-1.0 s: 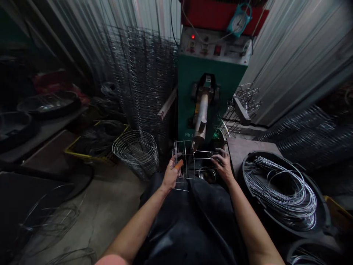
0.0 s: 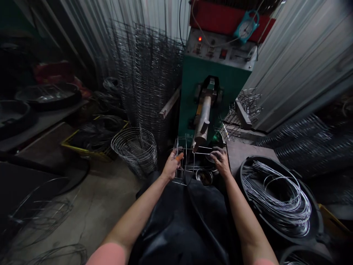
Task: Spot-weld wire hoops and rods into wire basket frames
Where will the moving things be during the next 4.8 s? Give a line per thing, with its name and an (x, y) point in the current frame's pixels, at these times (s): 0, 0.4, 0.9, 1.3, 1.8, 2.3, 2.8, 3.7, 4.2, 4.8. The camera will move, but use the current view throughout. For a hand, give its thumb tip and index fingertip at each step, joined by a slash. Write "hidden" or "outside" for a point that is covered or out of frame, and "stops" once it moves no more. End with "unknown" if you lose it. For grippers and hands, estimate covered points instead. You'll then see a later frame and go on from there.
wire basket frame with arched handle: (185, 160) (186, 158) (174, 182) (173, 189) (177, 195) (185, 204) (192, 205) (180, 199) (183, 188) (188, 172)
left hand: (184, 153)/(182, 148) (183, 152)/(182, 146) (166, 170)/(167, 162) (153, 176)/(159, 170) (161, 179)/(165, 174) (165, 182)/(172, 181) (159, 179)/(166, 180) (179, 209)/(167, 186) (183, 195)/(170, 174) (187, 166)/(177, 155)
right hand: (211, 154)/(210, 155) (211, 154)/(210, 155) (212, 177)/(211, 172) (238, 189)/(237, 180) (221, 204)/(218, 194) (209, 233)/(204, 220) (203, 232)/(200, 227) (213, 186)/(209, 182) (207, 177)/(209, 176) (205, 154)/(207, 155)

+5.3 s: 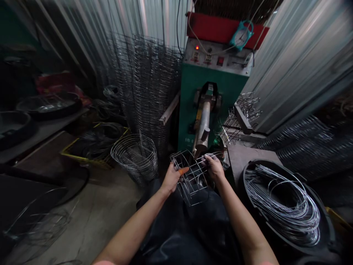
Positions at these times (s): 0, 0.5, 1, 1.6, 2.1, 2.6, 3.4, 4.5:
wire basket frame with arched handle: (190, 176) (190, 176) (188, 172) (186, 170) (187, 169) (185, 183) (185, 177) (177, 195)
left hand: (189, 168)/(181, 159) (190, 167)/(181, 160) (188, 167)/(179, 162) (186, 164)/(176, 159) (186, 161)/(177, 157) (182, 182)/(175, 172) (184, 172)/(174, 166) (167, 195)/(165, 181)
right hand: (204, 155)/(207, 155) (204, 155)/(206, 156) (204, 155)/(204, 154) (201, 152)/(202, 152) (199, 151)/(202, 151) (202, 167)/(203, 165) (201, 149)/(204, 153) (212, 179)/(211, 181)

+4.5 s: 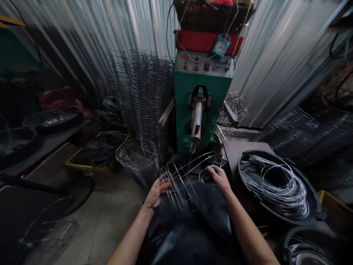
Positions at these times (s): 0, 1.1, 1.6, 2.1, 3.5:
wire basket frame with arched handle: (179, 183) (189, 212) (187, 221) (187, 223) (191, 209)
left hand: (170, 183)/(168, 173) (179, 144)/(183, 135) (180, 162)/(183, 157) (179, 162)/(183, 157) (185, 155)/(187, 153)
right hand: (208, 166)/(208, 168) (215, 150)/(214, 143) (202, 163)/(201, 164) (202, 165)/(199, 160) (207, 157)/(203, 158)

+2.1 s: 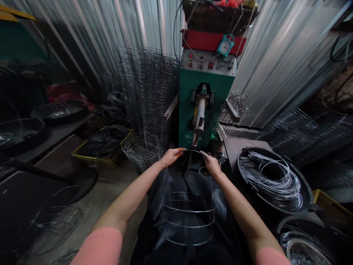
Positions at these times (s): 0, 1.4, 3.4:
wire basket frame with arched handle: (189, 208) (192, 196) (190, 208)
left hand: (182, 153)/(186, 150) (188, 147)/(190, 146) (182, 155)/(182, 150)
right hand: (203, 158)/(200, 153) (208, 150)/(204, 151) (210, 161)/(206, 162)

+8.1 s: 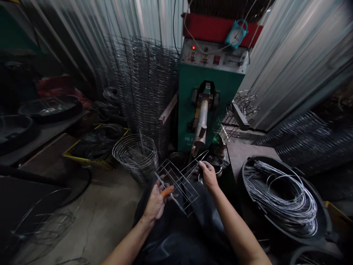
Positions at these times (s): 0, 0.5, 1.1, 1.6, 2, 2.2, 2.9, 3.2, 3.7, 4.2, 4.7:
wire basket frame with arched handle: (178, 185) (177, 185) (178, 184) (173, 179) (174, 178) (173, 179) (184, 199) (183, 192) (187, 186) (180, 203) (176, 196)
left hand: (172, 189)/(164, 176) (172, 182)/(163, 173) (172, 182)/(164, 172) (169, 177)/(160, 167) (167, 175)/(160, 165) (168, 179)/(160, 167) (170, 226)/(164, 201) (180, 228)/(179, 212) (183, 226)/(180, 204) (178, 213)/(169, 193) (171, 201)/(162, 183)
right hand: (200, 162)/(199, 166) (198, 158)/(197, 162) (202, 155)/(199, 155) (200, 153)/(197, 153) (202, 153)/(200, 151) (217, 169)/(217, 165) (205, 209)/(203, 209) (206, 204)/(203, 192) outside unknown

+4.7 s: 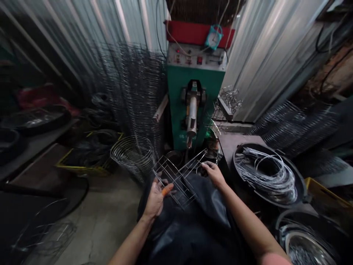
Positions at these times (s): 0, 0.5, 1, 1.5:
wire basket frame with arched handle: (175, 181) (172, 174) (172, 172) (171, 170)
left hand: (172, 185)/(162, 173) (168, 175)/(160, 165) (167, 172)/(158, 163) (166, 168)/(158, 161)
right hand: (202, 163)/(201, 168) (195, 154)/(194, 158) (192, 151)/(192, 155) (193, 148)/(192, 151)

